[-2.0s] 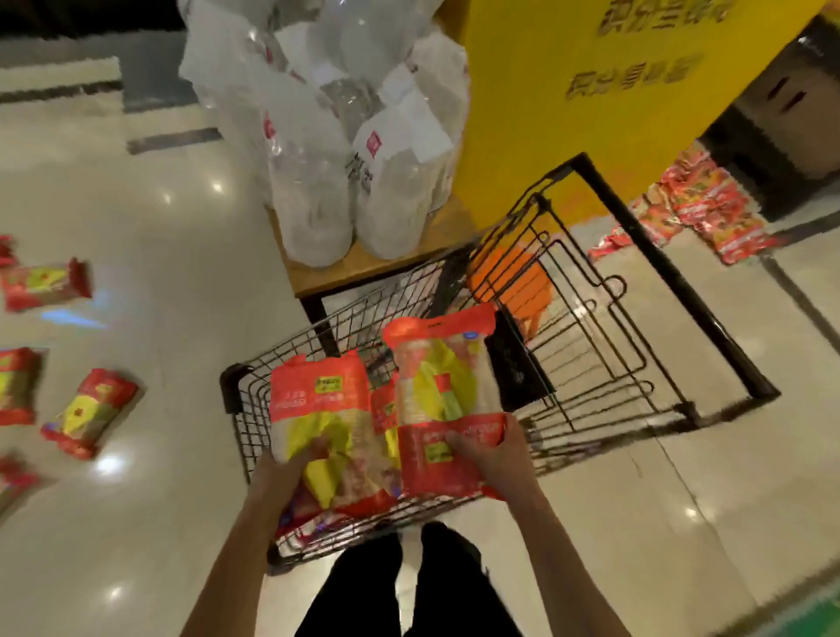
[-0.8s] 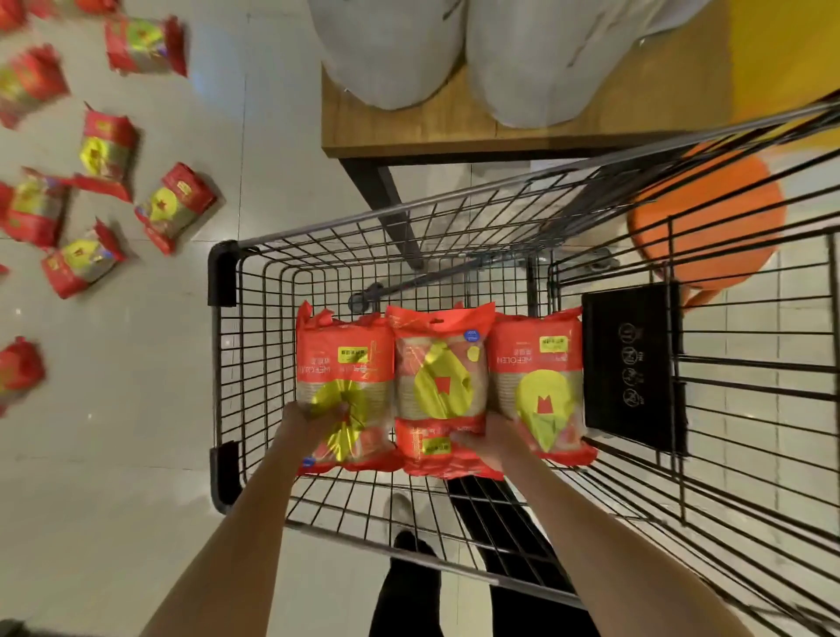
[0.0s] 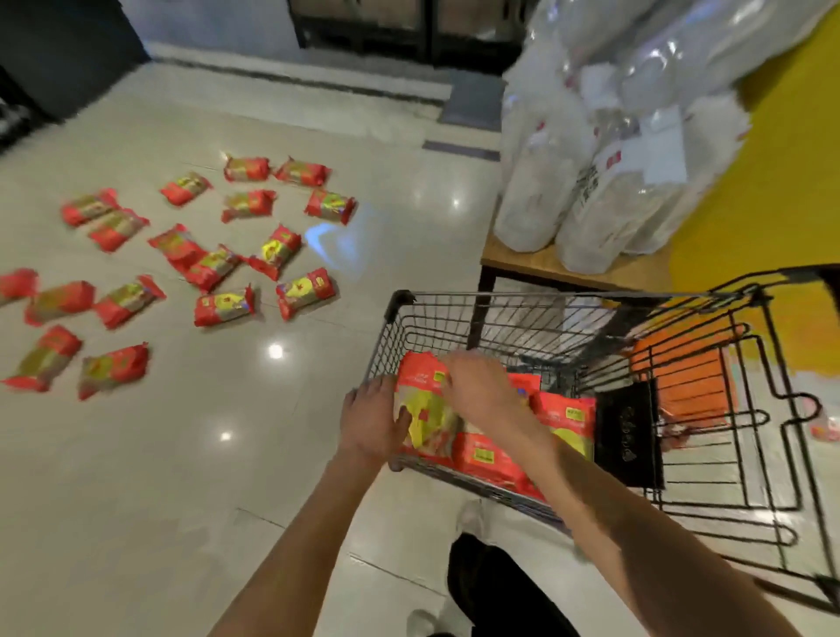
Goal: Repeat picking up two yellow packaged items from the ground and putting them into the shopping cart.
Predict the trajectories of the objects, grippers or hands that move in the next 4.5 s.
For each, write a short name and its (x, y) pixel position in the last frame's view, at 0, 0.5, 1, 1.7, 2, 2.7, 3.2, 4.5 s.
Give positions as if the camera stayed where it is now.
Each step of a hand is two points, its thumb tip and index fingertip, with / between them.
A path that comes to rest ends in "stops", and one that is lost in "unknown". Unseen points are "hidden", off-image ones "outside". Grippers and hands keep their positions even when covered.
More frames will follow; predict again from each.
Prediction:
left hand: (409, 410)/(391, 380) (79, 491)/(51, 458) outside outside outside outside outside outside
right hand: (451, 379)/(444, 363) (103, 436)/(103, 405) outside outside outside outside outside outside

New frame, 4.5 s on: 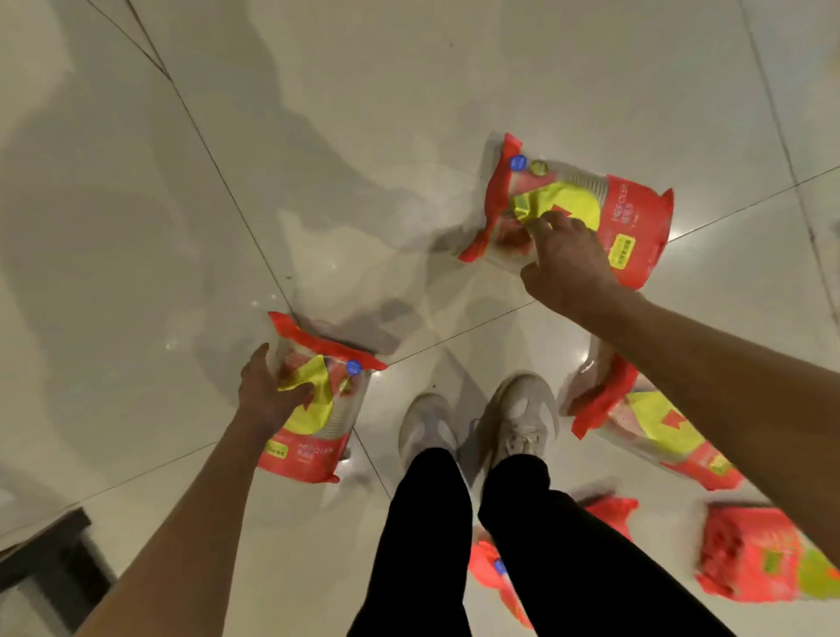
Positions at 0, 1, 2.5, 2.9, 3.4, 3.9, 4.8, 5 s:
red and yellow noodle packet: (315, 401) (379, 325) hidden hidden hidden hidden hidden hidden
red and yellow noodle packet: (572, 217) (500, 265) hidden hidden hidden hidden hidden hidden
left hand: (320, 391)/(263, 351) (360, 316)/(335, 330) unknown
right hand: (538, 270)/(532, 228) (529, 274)/(562, 219) unknown

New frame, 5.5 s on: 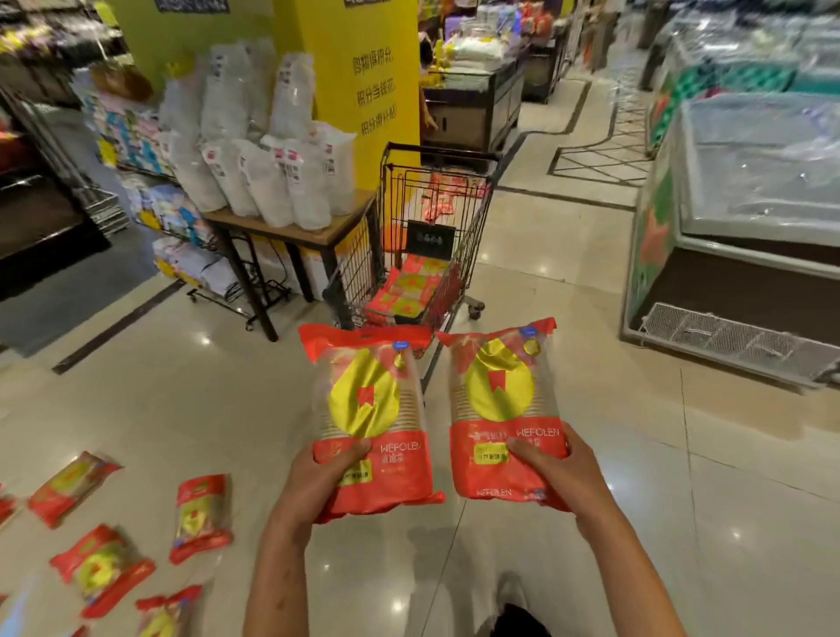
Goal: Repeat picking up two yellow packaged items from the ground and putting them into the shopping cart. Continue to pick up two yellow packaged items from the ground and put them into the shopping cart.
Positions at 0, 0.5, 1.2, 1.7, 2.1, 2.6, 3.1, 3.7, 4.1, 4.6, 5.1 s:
red and yellow noodle packet: (369, 420) (437, 275) (424, 216) (417, 223) (411, 247) (417, 270) (418, 275) (420, 259) (420, 259) (420, 259) hidden
red and yellow noodle packet: (505, 414) (537, 253) (487, 173) (446, 184) (429, 224) (428, 245) (432, 253) (438, 245) (438, 245) (438, 245) hidden
left hand: (373, 443)/(358, 439) (446, 278)/(432, 286) (434, 208)/(420, 223) (429, 217)/(420, 229) (419, 245)/(415, 253) (433, 268)/(426, 272) (431, 270)/(425, 281) (435, 223)/(421, 234) (434, 187)/(416, 192) (450, 248)/(434, 260) (449, 370)/(431, 394)
right hand: (508, 442)/(529, 425) (543, 271)/(549, 267) (493, 180)/(495, 182) (453, 185)/(451, 189) (437, 220)/(438, 230) (437, 239)/(440, 251) (448, 254)/(444, 253) (434, 203)/(420, 201) (427, 172)/(411, 172) (439, 234)/(417, 239) (427, 356)/(398, 371)

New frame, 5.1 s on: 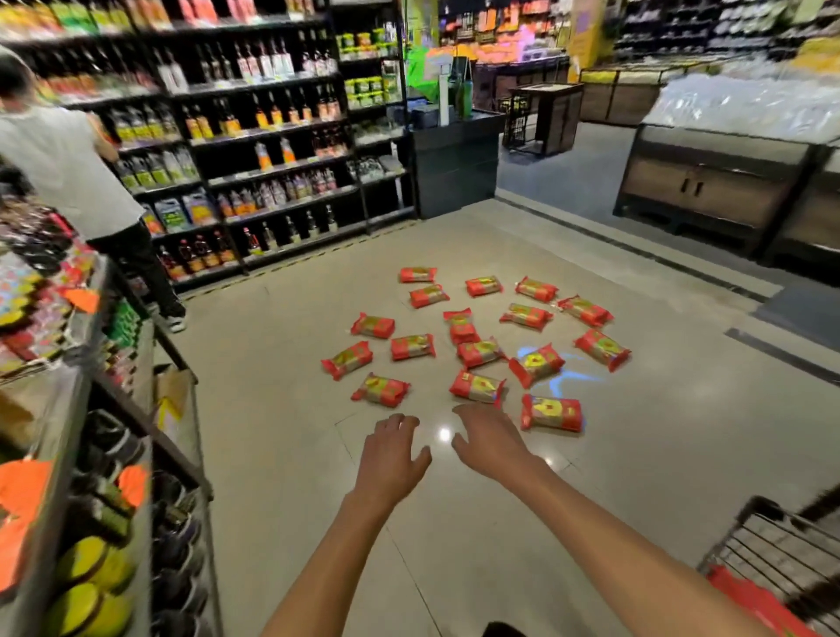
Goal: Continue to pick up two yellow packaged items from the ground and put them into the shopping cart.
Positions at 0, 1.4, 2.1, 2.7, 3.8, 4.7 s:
red and yellow noodle packet: (348, 359) (348, 359) (348, 359) (352, 355) (355, 349) (364, 243)
red and yellow noodle packet: (381, 390) (381, 390) (381, 390) (382, 390) (380, 378) (388, 273)
left hand: (429, 446)/(417, 421) (296, 262)/(298, 258) (343, 291)/(343, 290) (347, 355)/(344, 345) (352, 346)/(351, 346) (359, 233)/(365, 240)
right hand: (455, 434)/(456, 407) (340, 271)/(346, 269) (364, 302)/(371, 307) (372, 376)/(370, 390) (372, 364)/(377, 373) (371, 254)/(383, 262)

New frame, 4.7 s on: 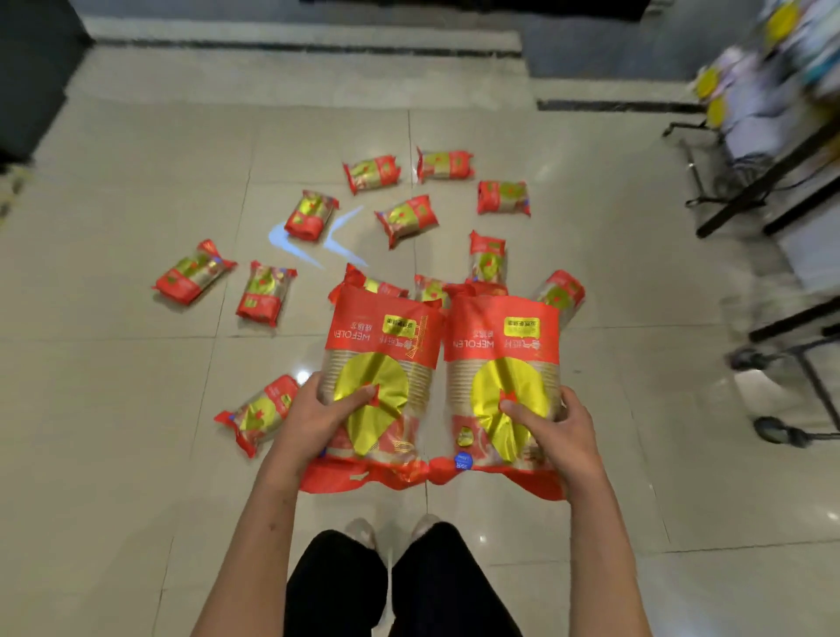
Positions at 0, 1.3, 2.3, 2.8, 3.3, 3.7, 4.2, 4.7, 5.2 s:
red and yellow noodle packet: (377, 387) (775, 379) outside outside outside outside outside outside outside
red and yellow noodle packet: (503, 387) outside outside outside outside outside outside outside outside
left hand: (377, 388)/(355, 375) outside/(808, 347) outside outside outside outside outside outside outside
right hand: (501, 407)/(528, 389) outside outside outside outside outside outside outside outside

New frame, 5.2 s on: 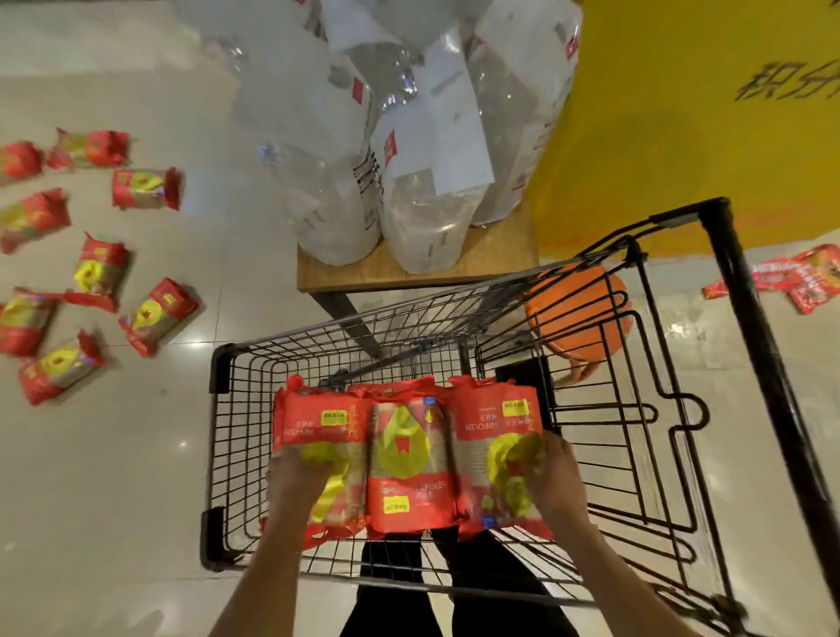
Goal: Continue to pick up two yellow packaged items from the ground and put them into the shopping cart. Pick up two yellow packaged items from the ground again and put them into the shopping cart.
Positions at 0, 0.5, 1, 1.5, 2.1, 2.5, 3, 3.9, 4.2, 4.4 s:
red and yellow noodle packet: (499, 456) (502, 495) (502, 495) hidden hidden hidden hidden hidden hidden hidden
left hand: (343, 473)/(297, 464) (326, 410)/(293, 375) outside outside outside outside outside outside outside outside
right hand: (517, 463)/(531, 443) (399, 355)/(392, 327) (11, 542)/outside outside outside outside outside outside outside outside

